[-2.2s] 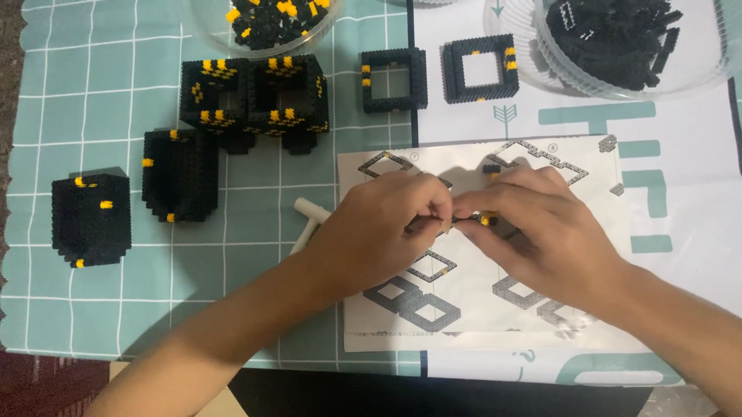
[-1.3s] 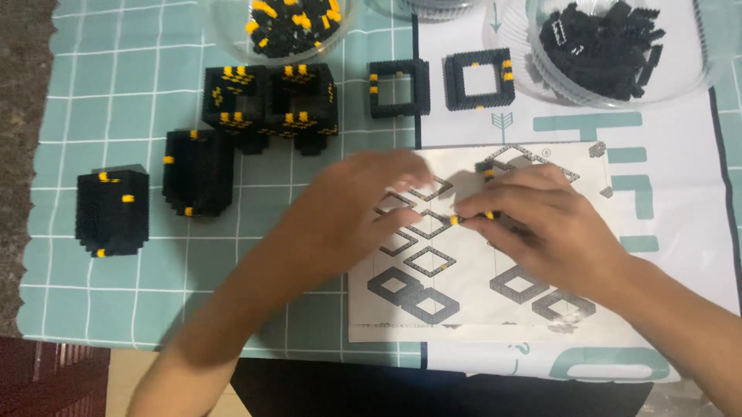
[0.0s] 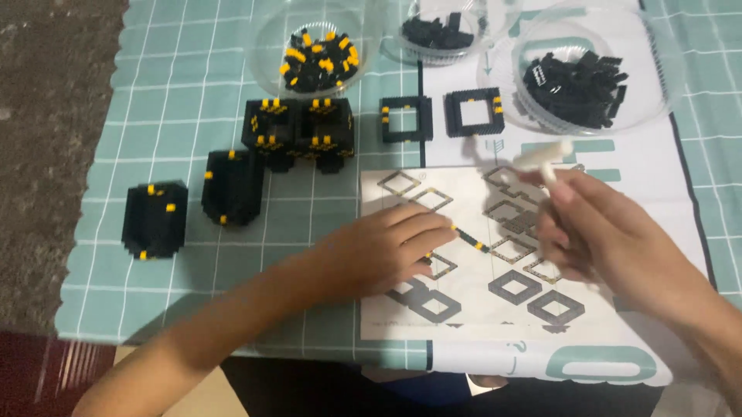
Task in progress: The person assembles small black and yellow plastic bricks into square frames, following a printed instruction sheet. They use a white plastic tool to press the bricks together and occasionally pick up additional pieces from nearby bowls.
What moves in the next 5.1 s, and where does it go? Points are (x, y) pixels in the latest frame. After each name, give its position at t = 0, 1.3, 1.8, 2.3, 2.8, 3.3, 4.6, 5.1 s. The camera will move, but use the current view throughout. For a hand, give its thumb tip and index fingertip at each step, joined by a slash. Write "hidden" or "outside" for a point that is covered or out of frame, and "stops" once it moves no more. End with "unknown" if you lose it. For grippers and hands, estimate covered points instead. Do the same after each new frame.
small white plastic hammer: (554, 185) (491, 203) (498, 205) (486, 211) (522, 164) (493, 195) (481, 192) (458, 214)
L-shaped black and yellow brick assembly: (450, 231) (411, 217) (409, 216) (411, 214) (402, 219) (401, 216) (390, 218) (357, 198)
left hand: (426, 275)/(451, 235) (417, 256)/(417, 215) (416, 257)/(418, 216) (416, 254)/(417, 213) (392, 205)/(385, 175) (409, 217)/(405, 210) (403, 219)/(399, 199) (372, 195)/(368, 188)
right hand: (552, 186)/(511, 185) (517, 231)/(504, 196) (522, 228)/(508, 200) (515, 240)/(497, 204) (534, 183)/(520, 171) (515, 209)/(497, 189) (506, 209)/(492, 183) (487, 228)/(469, 203)

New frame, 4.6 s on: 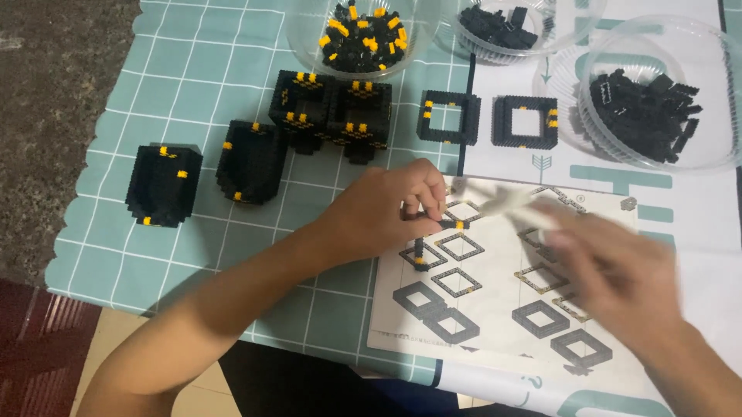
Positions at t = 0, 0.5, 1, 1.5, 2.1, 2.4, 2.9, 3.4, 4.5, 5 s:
small white plastic hammer: (529, 215) (497, 234) (497, 227) stops
L-shaped black and yellow brick assembly: (424, 227) (394, 202) (396, 210) (367, 137) (255, 58) (263, 59) (267, 63) (270, 66) (265, 64) (269, 75)
small black and yellow brick piece: hidden hidden hidden hidden hidden hidden hidden hidden (361, 71) (361, 51)
left hand: (437, 230)/(436, 208) (411, 200)/(408, 193) (405, 209)/(404, 212) (371, 142)/(365, 130) (257, 66)/(234, 44) (262, 67)/(242, 50) (272, 65)/(253, 49) (271, 68)/(254, 52) (268, 67)/(251, 51) (271, 66)/(242, 51)
right hand: (556, 240)/(544, 207) (529, 256)/(513, 225) (518, 252)/(512, 226) (462, 71)/(456, 64) (385, 27)/(375, 31) (382, 33)/(365, 34) (365, 32)/(358, 44) (373, 35)/(351, 30) (376, 61)/(361, 72) (376, 42)/(357, 50)

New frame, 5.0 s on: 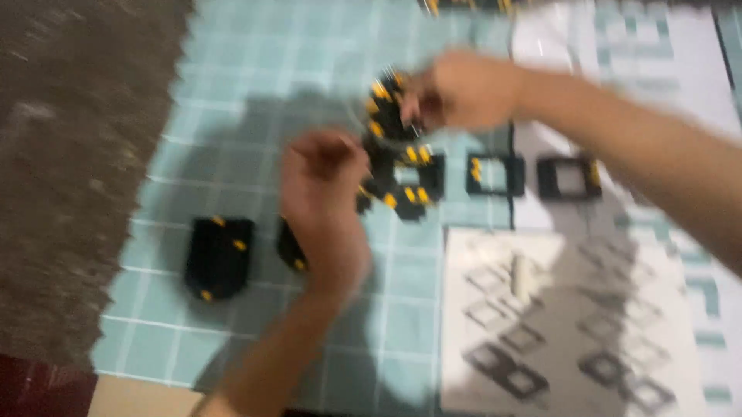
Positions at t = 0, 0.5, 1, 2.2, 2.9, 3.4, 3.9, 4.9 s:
L-shaped black and yellow brick assembly: (364, 168) (490, 242) (511, 316) (519, 330) (505, 328) (501, 331) (501, 331) (512, 320)
small black and yellow brick piece: (414, 122) (554, 293) (557, 314) (557, 326) (555, 330) (555, 334) (554, 340) (559, 331)
left hand: (361, 158)/(339, 148) (488, 241)/(496, 225) (511, 313)/(521, 303) (520, 332)/(528, 332) (520, 346)/(520, 322) (500, 245)/(498, 227) (502, 244)/(494, 225) (499, 332)/(506, 312)
right hand: (429, 114)/(409, 121) (592, 308)/(556, 294) (562, 321)/(550, 306) (564, 336)/(555, 313) (559, 343)/(554, 316) (564, 346)/(555, 331) (560, 354)/(558, 339) (568, 338)/(552, 326)

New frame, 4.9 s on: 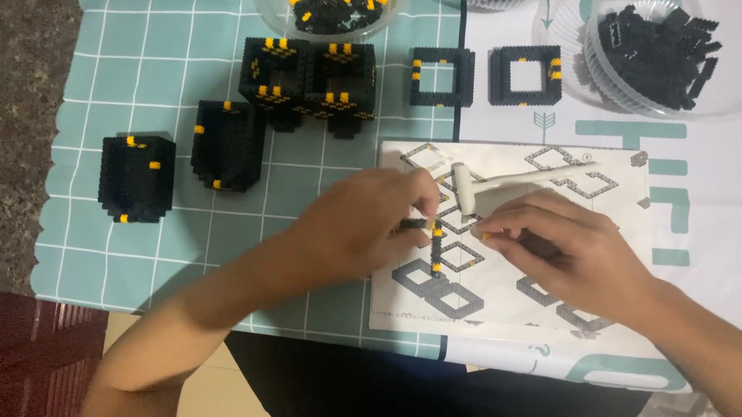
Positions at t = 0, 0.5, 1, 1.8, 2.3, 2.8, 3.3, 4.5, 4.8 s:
L-shaped black and yellow brick assembly: (434, 227) (432, 225) (443, 249) (443, 249) (443, 249) (455, 236) stops
small black and yellow brick piece: (485, 236) (483, 236) (483, 269) (481, 260) (443, 202) (444, 287) (448, 280) stops
left hand: (424, 242)/(429, 219) (378, 238)/(385, 211) (468, 303)/(474, 253) (474, 273)/(487, 258) (444, 203)/(453, 191) (439, 293)/(441, 285) (436, 276)/(433, 281) (443, 272)/(442, 283) (448, 282)/(450, 283)
right hand: (494, 243)/(478, 231) (493, 244)/(478, 233) (499, 283)/(492, 260) (491, 267)/(510, 250) (471, 282)/(458, 256) (472, 293)/(460, 267) (487, 287)/(484, 286) (485, 288)/(482, 292) (483, 290)/(476, 290)

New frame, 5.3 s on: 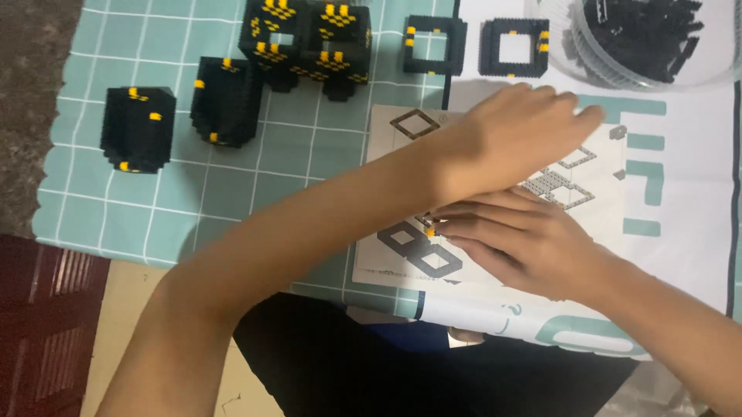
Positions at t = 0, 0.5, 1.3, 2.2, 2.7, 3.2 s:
small white plastic hammer: (463, 156) (431, 173) (425, 202) (414, 194) (417, 203) (417, 200)
L-shaped black and yellow brick assembly: (446, 210) (475, 202) (500, 180) (506, 177) stops
small black and yellow brick piece: (430, 232) (446, 223) (453, 198) stops
left hand: (527, 131)/(569, 126) (401, 188)/(407, 169) (373, 250)/(398, 205) (363, 245)/(382, 206) (369, 247)/(391, 207) (363, 244)/(386, 208)
right hand: (456, 242)/(439, 229) (460, 231)/(453, 214) (475, 202)/(477, 191) (479, 200)/(481, 187) stops

